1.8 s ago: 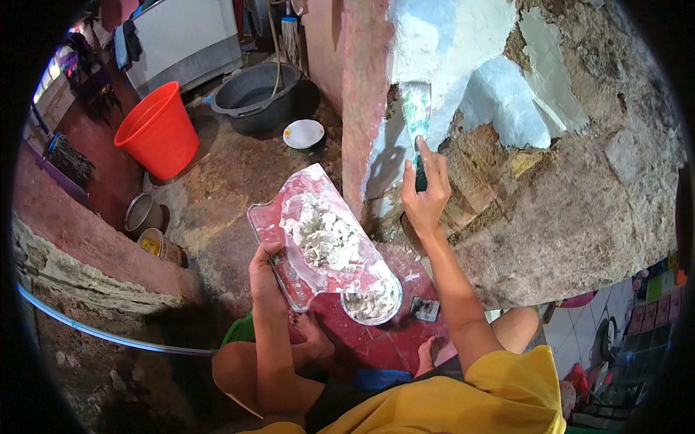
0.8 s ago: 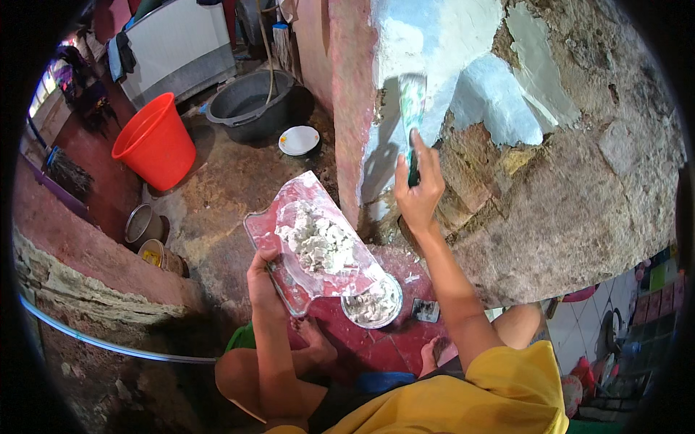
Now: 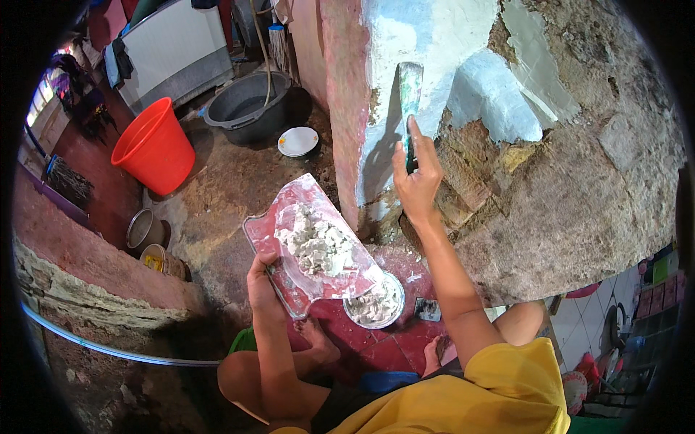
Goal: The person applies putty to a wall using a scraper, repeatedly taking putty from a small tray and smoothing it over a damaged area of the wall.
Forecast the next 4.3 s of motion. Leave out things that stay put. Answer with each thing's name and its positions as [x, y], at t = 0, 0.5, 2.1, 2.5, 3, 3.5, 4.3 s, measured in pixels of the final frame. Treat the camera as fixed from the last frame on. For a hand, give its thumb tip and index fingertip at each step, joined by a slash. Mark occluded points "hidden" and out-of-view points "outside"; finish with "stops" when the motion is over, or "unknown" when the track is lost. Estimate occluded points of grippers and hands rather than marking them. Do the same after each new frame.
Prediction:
pink plastic putty tray: [311, 244] [309, 244] [329, 262] [349, 259] [380, 281] [401, 300] [368, 305]
teal-handled putty scraper: [409, 109] [415, 103] [423, 282] [476, 296] [473, 322] [454, 329] [420, 290]
left hand: [272, 254]/[289, 232] [274, 254]/[288, 233] [283, 269]/[302, 247] [310, 278]/[327, 254] [349, 294]/[362, 271] [376, 312]/[388, 296] [330, 315]/[351, 290]
right hand: [403, 147]/[412, 119] [412, 143]/[423, 115] [447, 300]/[431, 283] [499, 309]/[484, 285] [493, 331]/[479, 313] [467, 330]/[460, 325] [448, 305]/[433, 293]

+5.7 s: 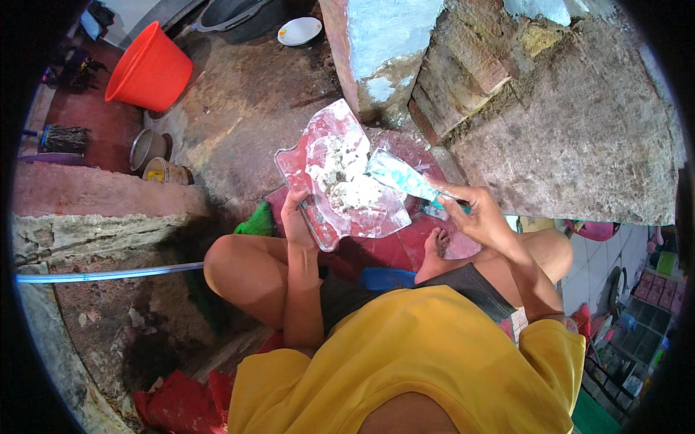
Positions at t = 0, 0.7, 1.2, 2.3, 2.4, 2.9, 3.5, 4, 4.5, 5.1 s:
pink plastic putty tray: [339, 177] [343, 179] [344, 188] [336, 173] [342, 178] [310, 167] [345, 180] stops
teal-handled putty scraper: [418, 187] [415, 193] [415, 203] [430, 190] [420, 195] [456, 190] [424, 202] [413, 191] [428, 192] [446, 193]
left hand: [306, 191]/[319, 161] [308, 194]/[322, 166] [301, 200]/[318, 173] [297, 189]/[312, 164] [301, 191]/[317, 166] [275, 194]/[295, 161] [316, 204]/[331, 187] [314, 193]/[329, 166] [304, 197]/[322, 166] [313, 199]/[331, 177]
right hand: [442, 199]/[428, 178] [445, 209]/[429, 188] [444, 212]/[428, 197] [449, 209]/[437, 187] [439, 209]/[427, 189] [472, 211]/[463, 191] [443, 217]/[436, 196] [455, 209]/[429, 197] [460, 208]/[441, 198] [467, 207]/[453, 190]

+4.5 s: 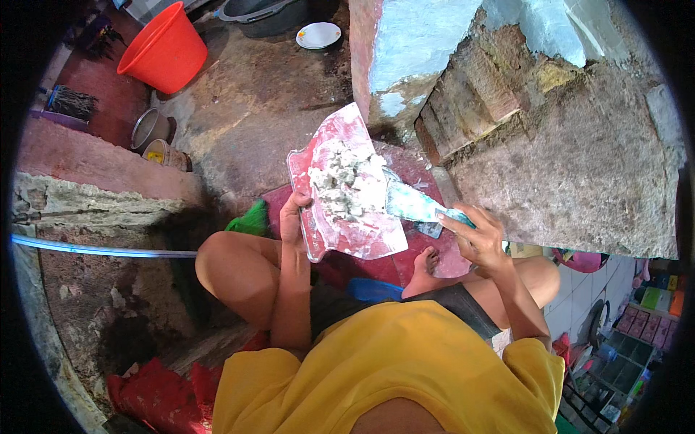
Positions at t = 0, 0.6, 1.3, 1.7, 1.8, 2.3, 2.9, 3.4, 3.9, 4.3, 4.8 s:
pink plastic putty tray: [344, 186] [347, 186] [358, 205] [356, 206] [356, 206] [355, 207] [324, 176] [355, 191] [360, 193] [354, 192] [352, 188]
teal-handled putty scraper: [427, 209] [444, 212] [420, 198] [423, 202] [425, 203] [429, 202] [455, 195] [433, 223] [426, 202] [420, 205] [421, 207]
left hand: [305, 200]/[326, 172] [314, 203]/[333, 184] [324, 202]/[340, 190] [320, 202]/[340, 183] [320, 203]/[341, 184] [315, 204]/[337, 186] [288, 187]/[307, 162] [324, 203]/[340, 189] [329, 198]/[346, 183] [321, 191]/[340, 174] [320, 189]/[338, 170]
right hand: [456, 228]/[440, 217] [464, 228]/[452, 210] [457, 218]/[440, 201] [464, 222]/[439, 209] [464, 221]/[440, 209] [464, 222]/[442, 211] [469, 223]/[462, 205] [450, 237]/[439, 222] [447, 223]/[439, 203] [460, 228]/[436, 210] [467, 232]/[439, 210]

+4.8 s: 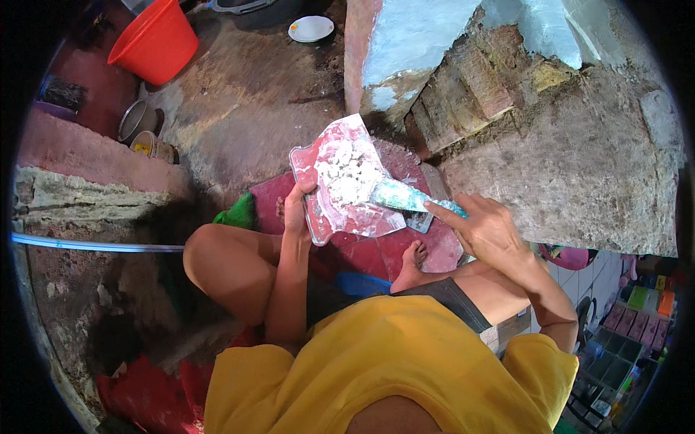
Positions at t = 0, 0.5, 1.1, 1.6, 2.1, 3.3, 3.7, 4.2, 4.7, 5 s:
pink plastic putty tray: [345, 181] [342, 172] [322, 132] [311, 126] [299, 117] [350, 165] [341, 160] [333, 151] [300, 137] [302, 141]
teal-handled putty scraper: [416, 201] [422, 198] [413, 125] [405, 152] [444, 154] [417, 167] [420, 174] [458, 171] [438, 79] [456, 7]
left hand: [313, 182]/[331, 163] [312, 180]/[326, 163] [280, 148]/[301, 121] [263, 146]/[284, 114] [256, 146]/[276, 118] [317, 173]/[335, 155] [307, 167]/[325, 146] [304, 159]/[318, 152] [275, 161]/[286, 138] [274, 166]/[287, 142]
right hand: [461, 227]/[434, 204] [467, 214]/[450, 195] [435, 155]/[423, 135] [426, 173]/[417, 153] [455, 182]/[450, 166] [450, 196]/[434, 170] [461, 205]/[435, 180] [489, 200]/[473, 177] [462, 117]/[458, 90] [504, 50]/[473, 17]

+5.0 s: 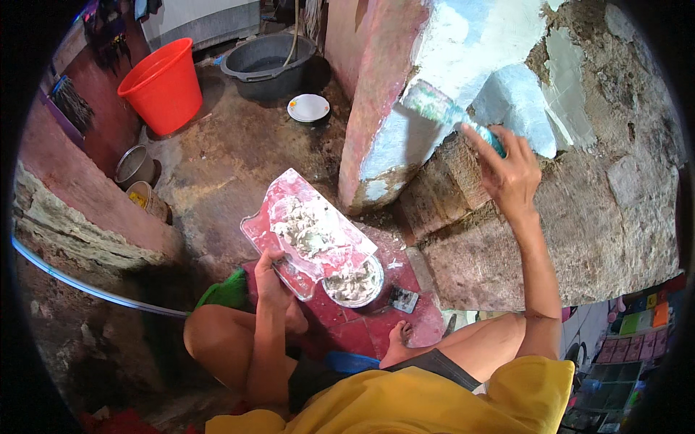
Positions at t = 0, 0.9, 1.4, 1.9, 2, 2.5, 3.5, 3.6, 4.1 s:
pink plastic putty tray: [305, 231] [312, 233] [316, 234] [315, 236] [315, 236] [317, 237] stops
teal-handled putty scraper: [453, 115] [452, 105] [435, 105] [441, 97] [442, 98] [451, 121] [436, 110] [429, 125] [437, 112]
left hand: [279, 252]/[290, 230] [289, 252]/[300, 234] [293, 253]/[305, 238] [294, 256]/[306, 240] [294, 255]/[307, 240] [294, 257]/[306, 240] [300, 254]/[312, 239] stops
right hand: [489, 151]/[467, 127] [471, 138]/[459, 119] [466, 142]/[449, 109] [472, 135]/[453, 102] [473, 135]/[456, 104] [491, 154]/[468, 122] [481, 149]/[457, 118] [476, 159]/[451, 128] [487, 155]/[460, 121]

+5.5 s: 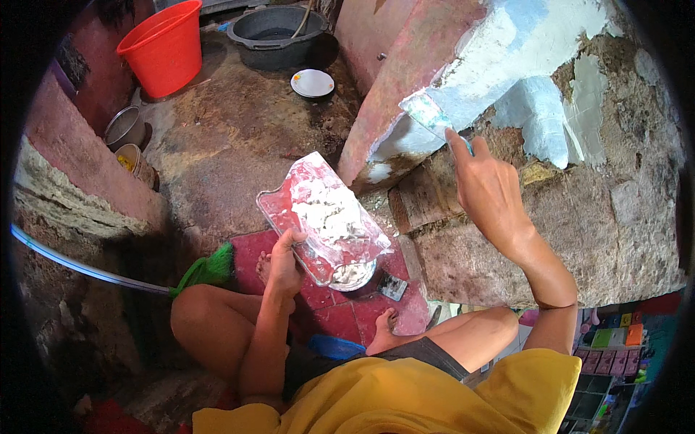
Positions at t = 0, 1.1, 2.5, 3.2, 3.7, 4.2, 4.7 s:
pink plastic putty tray: [321, 219] [321, 217] [333, 231] [319, 210] [336, 228] [339, 244] [333, 231]
teal-handled putty scraper: [438, 124] [406, 149] [408, 269] [430, 284] [420, 280] [422, 280] [445, 236]
left hand: [301, 234]/[314, 218] [300, 234]/[312, 215] [291, 240]/[310, 217] [293, 236]/[308, 219] [306, 251]/[320, 238] [308, 247]/[320, 238] [300, 237]/[311, 220]
right hand: [473, 173]/[457, 131] [444, 190]/[434, 156] [434, 270]/[418, 278] [451, 292]/[437, 288] [440, 289]/[426, 284] [440, 290]/[429, 281] [465, 262]/[455, 249]

